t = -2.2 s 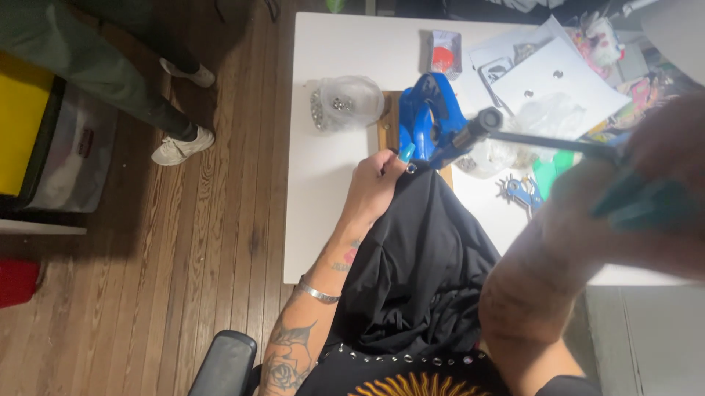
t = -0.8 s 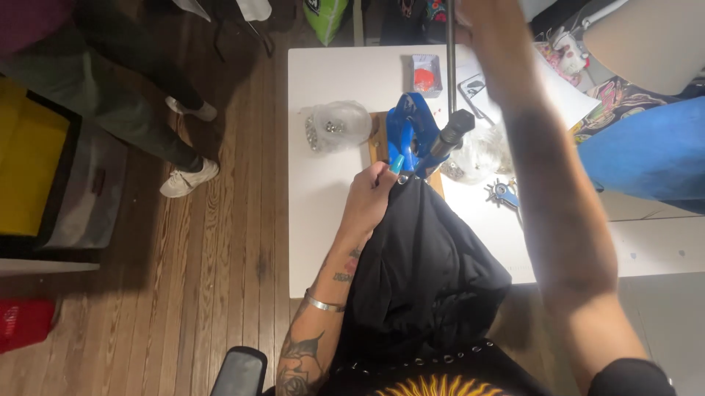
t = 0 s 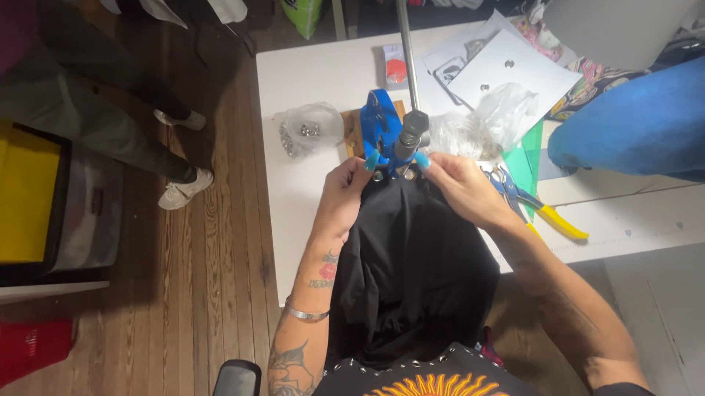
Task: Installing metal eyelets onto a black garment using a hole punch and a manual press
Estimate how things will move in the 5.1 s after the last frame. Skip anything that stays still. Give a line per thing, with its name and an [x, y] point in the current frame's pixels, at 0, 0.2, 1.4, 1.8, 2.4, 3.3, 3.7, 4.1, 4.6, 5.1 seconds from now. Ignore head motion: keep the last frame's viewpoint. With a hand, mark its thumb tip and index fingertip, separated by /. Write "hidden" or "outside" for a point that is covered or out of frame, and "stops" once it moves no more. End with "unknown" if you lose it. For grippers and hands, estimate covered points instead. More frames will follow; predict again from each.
black garment with eyelets: [410, 264] [407, 275] [394, 325] [399, 330] [386, 347] [385, 350] [397, 333] [389, 319] [396, 327] [399, 328]
left hand: [370, 160]/[372, 180] [375, 199]/[369, 212] [387, 298]/[387, 301] [392, 305]/[393, 305] [386, 322]/[393, 330] [398, 326]/[401, 325] [390, 318]/[391, 310] [353, 298]/[366, 299] [357, 305]/[361, 301] [355, 319]/[361, 314]
right hand: [423, 163]/[426, 185] [425, 199]/[424, 208] [402, 291]/[408, 296] [412, 299]/[405, 307] [406, 326]/[393, 326] [421, 318]/[412, 318] [445, 276]/[441, 278] [471, 202]/[452, 203] [443, 212]/[439, 200] [393, 184]/[404, 180]

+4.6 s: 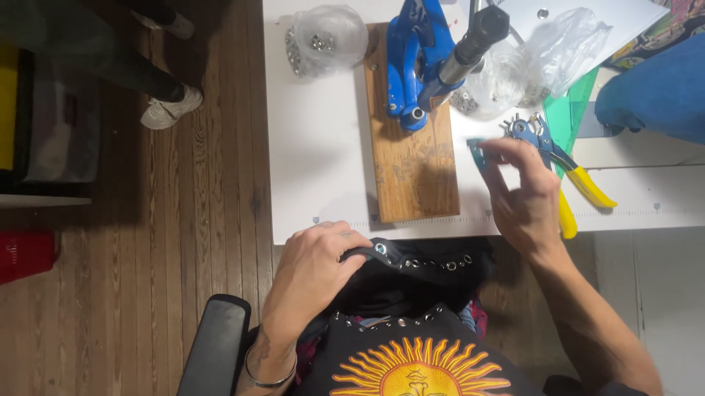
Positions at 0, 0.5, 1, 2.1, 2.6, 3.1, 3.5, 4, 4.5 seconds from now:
black garment with eyelets: [405, 280] [407, 281] [411, 288] [428, 295] [404, 307] [432, 293] [433, 266] [436, 217] [424, 213]
left hand: [364, 253]/[368, 249] [361, 267]/[367, 262] [375, 271]/[381, 264] [386, 280]/[393, 274] [417, 258]/[418, 252] [393, 234]/[385, 250] [373, 194]/[358, 212] [390, 169]/[380, 174] [384, 158]/[379, 167]
right hand: [480, 159]/[479, 144] [424, 118]/[440, 114] [406, 118]/[409, 105] unknown

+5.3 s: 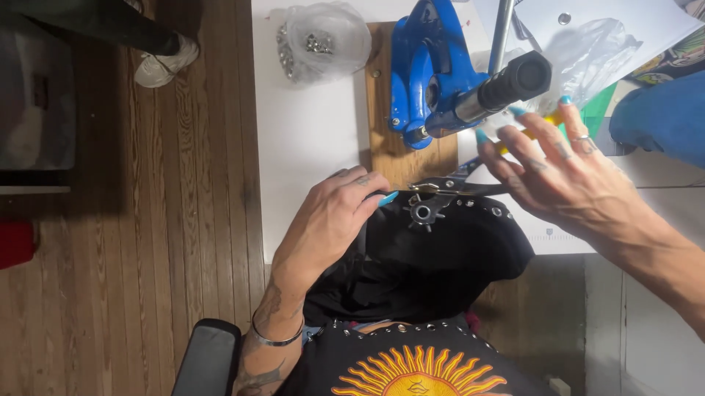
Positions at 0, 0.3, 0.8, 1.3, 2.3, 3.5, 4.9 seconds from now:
black garment with eyelets: [413, 259] [410, 260] [414, 265] [422, 263] [430, 269] [432, 269] [426, 275]
yellow-handled hole punch pliers: [474, 181] [458, 187] [458, 199] [461, 199] [456, 210] [454, 204] [464, 210]
right hand: [514, 157]/[487, 140] [499, 164]/[468, 144] [487, 182]/[475, 155] [491, 182]/[477, 159] [485, 187]/[482, 175] [474, 189]/[469, 167] [513, 210]/[495, 168]

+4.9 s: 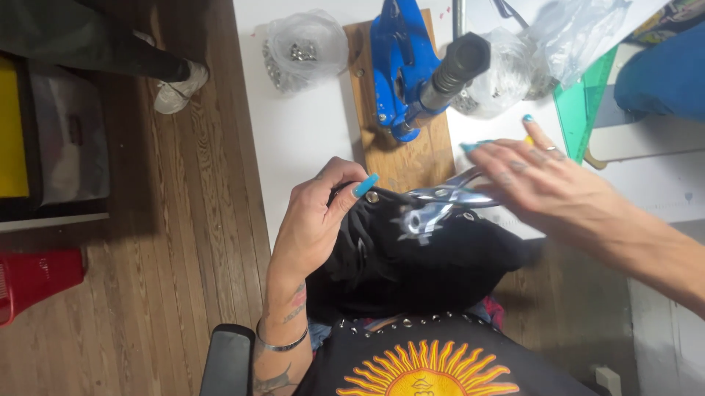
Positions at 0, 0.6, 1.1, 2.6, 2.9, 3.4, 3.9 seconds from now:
black garment with eyelets: [410, 264] [415, 270] [410, 281] [405, 315] [394, 317] [413, 311] [417, 319]
yellow-handled hole punch pliers: [454, 198] [597, 154] [603, 171] stops
left hand: [361, 181]/[366, 187] [351, 204]/[347, 198] [352, 230]/[342, 229] [381, 262]/[381, 260] [385, 256]/[374, 256] [387, 240]/[376, 248] [413, 251]/[395, 250]
right hand: [505, 193]/[479, 152] [585, 174]/[639, 156] [552, 90]/[568, 104] [387, 223]/[388, 221] [379, 242]/[379, 251] [408, 216]/[406, 223] [406, 232]/[406, 249]

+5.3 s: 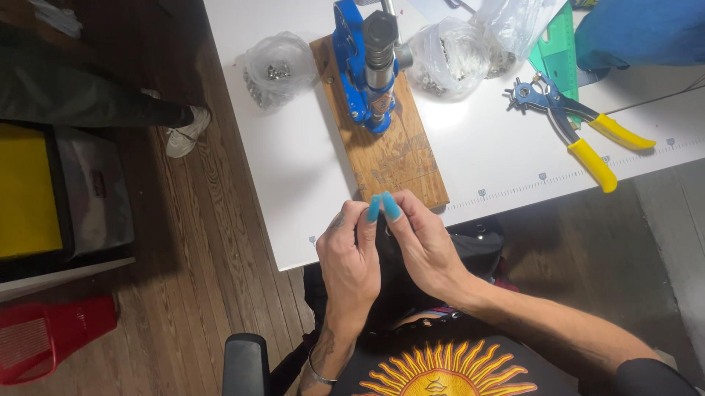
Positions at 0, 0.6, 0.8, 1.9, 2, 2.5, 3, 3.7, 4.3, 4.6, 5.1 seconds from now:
black garment with eyelets: [399, 286] [399, 274] [400, 271] [381, 277] [378, 283] [378, 280] [365, 301] [360, 311] [355, 302] [385, 286] [399, 279]
left hand: [369, 209]/[375, 221] [373, 210]/[378, 223] [383, 192]/[383, 204] [371, 220]/[381, 225] [369, 228]/[380, 232] [346, 224]/[354, 245] [313, 261]/[323, 267] [302, 276]/[300, 305] [303, 260]/[309, 285] [338, 242]/[345, 257] [362, 236]/[363, 246]
right hand: [388, 203]/[375, 215] [399, 203]/[395, 215] [395, 183]/[397, 192] [377, 214]/[381, 213] [375, 222]/[381, 219] [354, 199]/[364, 207] [295, 97]/[259, 77] [300, 72]/[288, 72] [348, 208]/[348, 209] [403, 230]/[392, 225] [422, 193]/[410, 187]

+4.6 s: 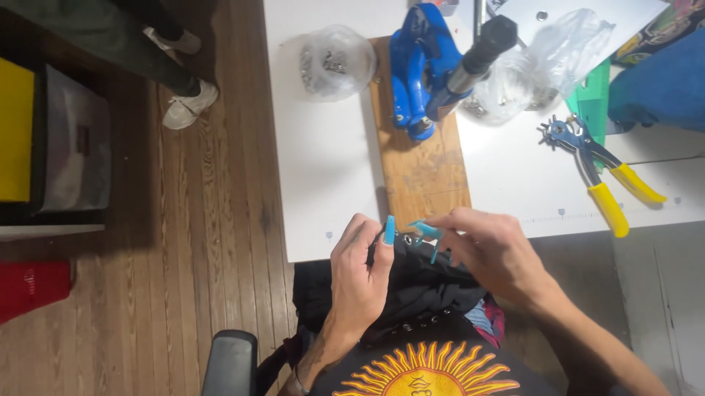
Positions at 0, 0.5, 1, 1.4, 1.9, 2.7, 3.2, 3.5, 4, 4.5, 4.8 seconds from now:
black garment with eyelets: [424, 286] [435, 282] [409, 304] [329, 320] [436, 286] [440, 293] [443, 298] [443, 297] [449, 304] [442, 276] [440, 239]
left hand: [383, 235]/[382, 252] [402, 234]/[399, 244] [381, 248]/[382, 258] [383, 257]/[383, 261] [405, 236]/[401, 253] [422, 232]/[417, 241] [419, 230]/[416, 244] [422, 232]/[419, 244] [434, 241]/[428, 254] [436, 190]/[429, 218] [419, 140]/[418, 165]
right hand: [440, 235]/[429, 228] [461, 201]/[451, 194] [449, 166]/[452, 173] [461, 189]/[435, 181] [448, 216]/[453, 232] [438, 216]/[436, 237] [434, 221]/[424, 235] [436, 221]/[429, 240] [441, 227]/[433, 248] [472, 183]/[463, 211] [469, 132]/[460, 151]

